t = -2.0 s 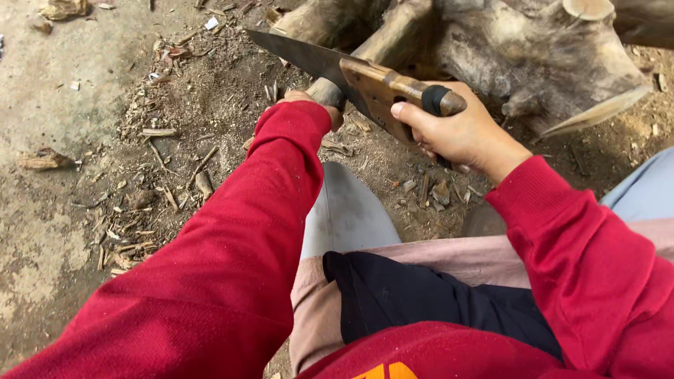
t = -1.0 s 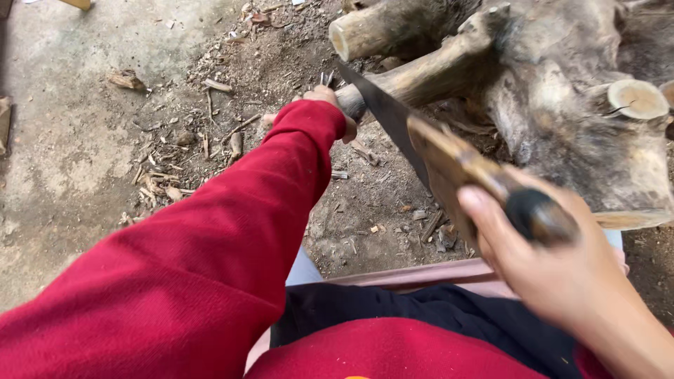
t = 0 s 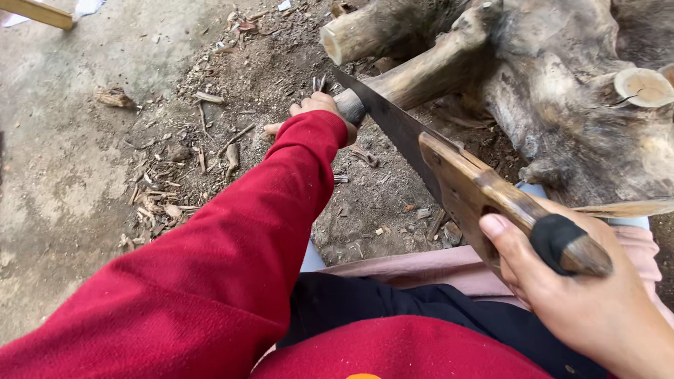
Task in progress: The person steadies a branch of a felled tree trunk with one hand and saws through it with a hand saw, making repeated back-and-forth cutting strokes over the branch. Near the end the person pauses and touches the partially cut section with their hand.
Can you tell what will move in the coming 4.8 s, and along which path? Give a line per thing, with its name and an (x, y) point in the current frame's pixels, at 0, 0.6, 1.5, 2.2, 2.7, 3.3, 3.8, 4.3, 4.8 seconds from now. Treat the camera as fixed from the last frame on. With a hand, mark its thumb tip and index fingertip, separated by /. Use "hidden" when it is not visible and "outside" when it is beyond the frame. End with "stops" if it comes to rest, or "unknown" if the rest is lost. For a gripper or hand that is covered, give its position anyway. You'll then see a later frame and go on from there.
hand saw with wooden handle: (440, 164) (442, 154) (401, 133) (438, 174) (377, 101) (404, 94) (393, 84) (373, 73) (355, 67)
right hand: (482, 223)/(486, 229) (490, 213)/(497, 219) (442, 193)/(451, 207) (479, 221)/(476, 209) (421, 156)/(436, 154) (472, 105)/(479, 133) (467, 87)/(474, 114) (432, 64)/(440, 91) (400, 64)/(415, 90)

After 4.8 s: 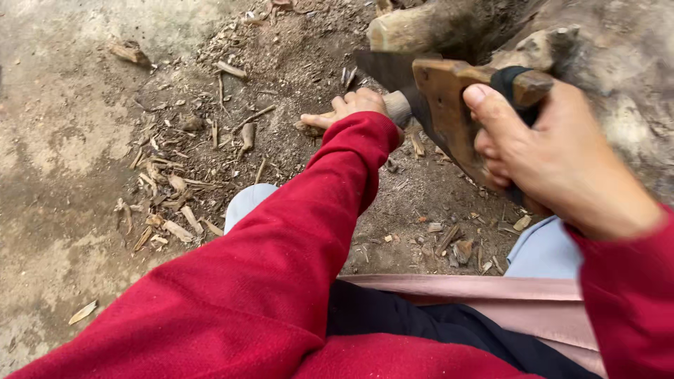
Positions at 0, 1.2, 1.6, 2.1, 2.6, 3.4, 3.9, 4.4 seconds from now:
hand saw with wooden handle: (438, 97) (477, 128) (438, 105) (447, 141) (446, 142) (435, 96) (451, 130) (496, 177)
left hand: (398, 143)/(361, 101) (399, 144)/(364, 100) (396, 144)/(364, 103) (394, 154)/(356, 114) (392, 163)/(360, 119) (398, 143)/(364, 105) (389, 144)/(352, 109) (387, 153)/(359, 112)
right hand: (493, 105)/(499, 135) (557, 156)/(560, 179) (466, 114)/(471, 136) (479, 160)/(484, 180) (465, 160)/(466, 171) (454, 114)/(465, 142) (491, 164)/(503, 183) (567, 235)/(585, 257)

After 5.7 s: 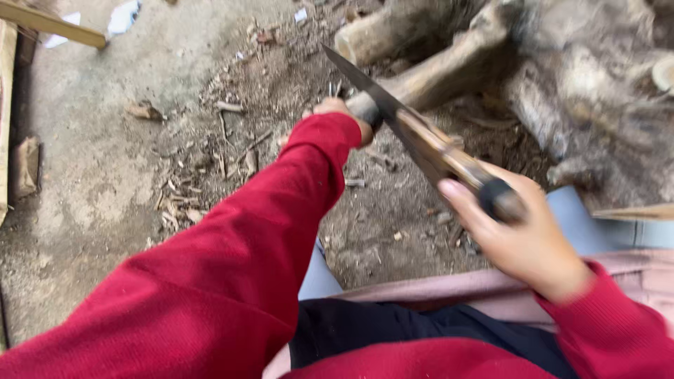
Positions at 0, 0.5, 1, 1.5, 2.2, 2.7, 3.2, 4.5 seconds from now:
hand saw with wooden handle: (413, 133) (416, 146) (417, 155) (426, 165) (432, 166) (424, 158) (427, 153) (439, 160)
left hand: (364, 142)/(332, 115) (359, 141)/(327, 111) (355, 138)/(330, 117) (349, 137)/(322, 110) (350, 123)/(320, 105) (353, 131)/(324, 108) (354, 130)/(318, 106) (359, 131)/(323, 110)
right hand: (457, 208)/(454, 193) (450, 212)/(447, 206) (457, 217)/(456, 216) (469, 231)/(466, 224) (473, 223)/(478, 230) (464, 219)/(465, 223) (471, 212)/(480, 225) (486, 225)/(489, 225)

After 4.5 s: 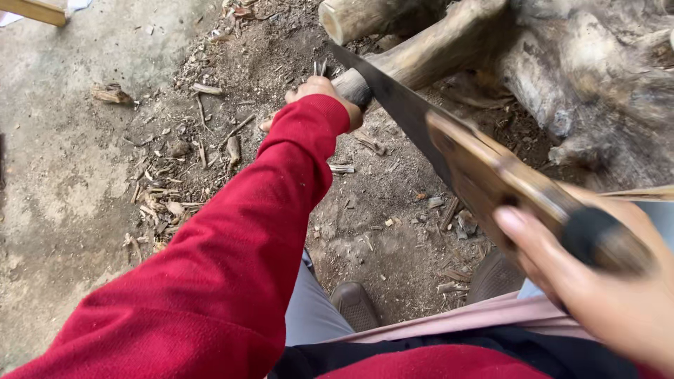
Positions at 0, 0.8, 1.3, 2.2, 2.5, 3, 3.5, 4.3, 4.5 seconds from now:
hand saw with wooden handle: (449, 147) (388, 82) (390, 81) (411, 106) (472, 184) (466, 180) (467, 175) (398, 96) (466, 154)
right hand: (501, 215)/(502, 215) (424, 140)/(430, 150) (431, 144)/(436, 156) (454, 169)/(458, 183) (516, 252)/(517, 254) (501, 248)/(499, 247) (510, 245)/(511, 245) (453, 165)/(465, 184) (519, 217)/(553, 245)

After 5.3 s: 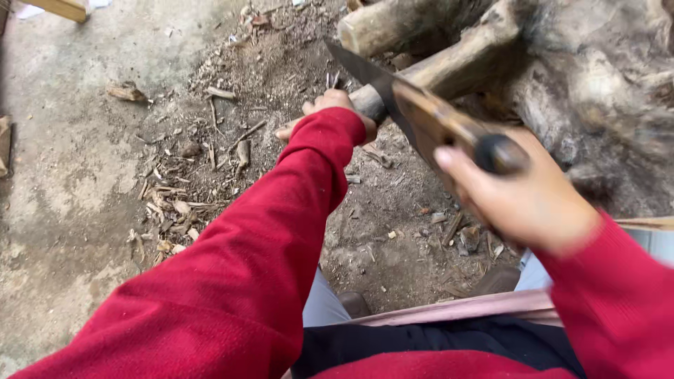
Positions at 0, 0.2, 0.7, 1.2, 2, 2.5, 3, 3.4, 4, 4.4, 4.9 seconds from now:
hand saw with wooden handle: (413, 109) (469, 160) (469, 161) (467, 162) (443, 149) (441, 148) (442, 158) (413, 119) (448, 164) (406, 109) (407, 105)
right hand: (459, 165)/(469, 184) (520, 217)/(553, 247) (514, 220)/(526, 234) (506, 226)/(518, 240) (494, 229)/(500, 238) (477, 224)/(485, 238) (482, 238)/(491, 252) (442, 185)/(453, 200) (488, 242)/(502, 263) (436, 170)/(449, 191) (445, 167)/(455, 186)

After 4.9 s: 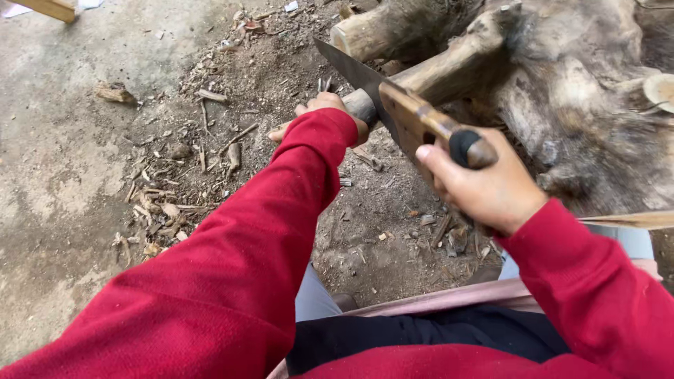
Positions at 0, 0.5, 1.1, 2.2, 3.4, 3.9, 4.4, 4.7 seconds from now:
hand saw with wooden handle: (398, 109) (392, 102) (409, 127) (444, 182) (445, 174) (445, 164) (435, 149) (426, 131)
right hand: (433, 167)/(443, 185) (419, 150)/(432, 171) (447, 182)/(461, 207) (476, 252)/(480, 256) (476, 239)/(474, 242) (479, 228)/(476, 223) (463, 200)/(470, 217) (468, 192)/(484, 217)

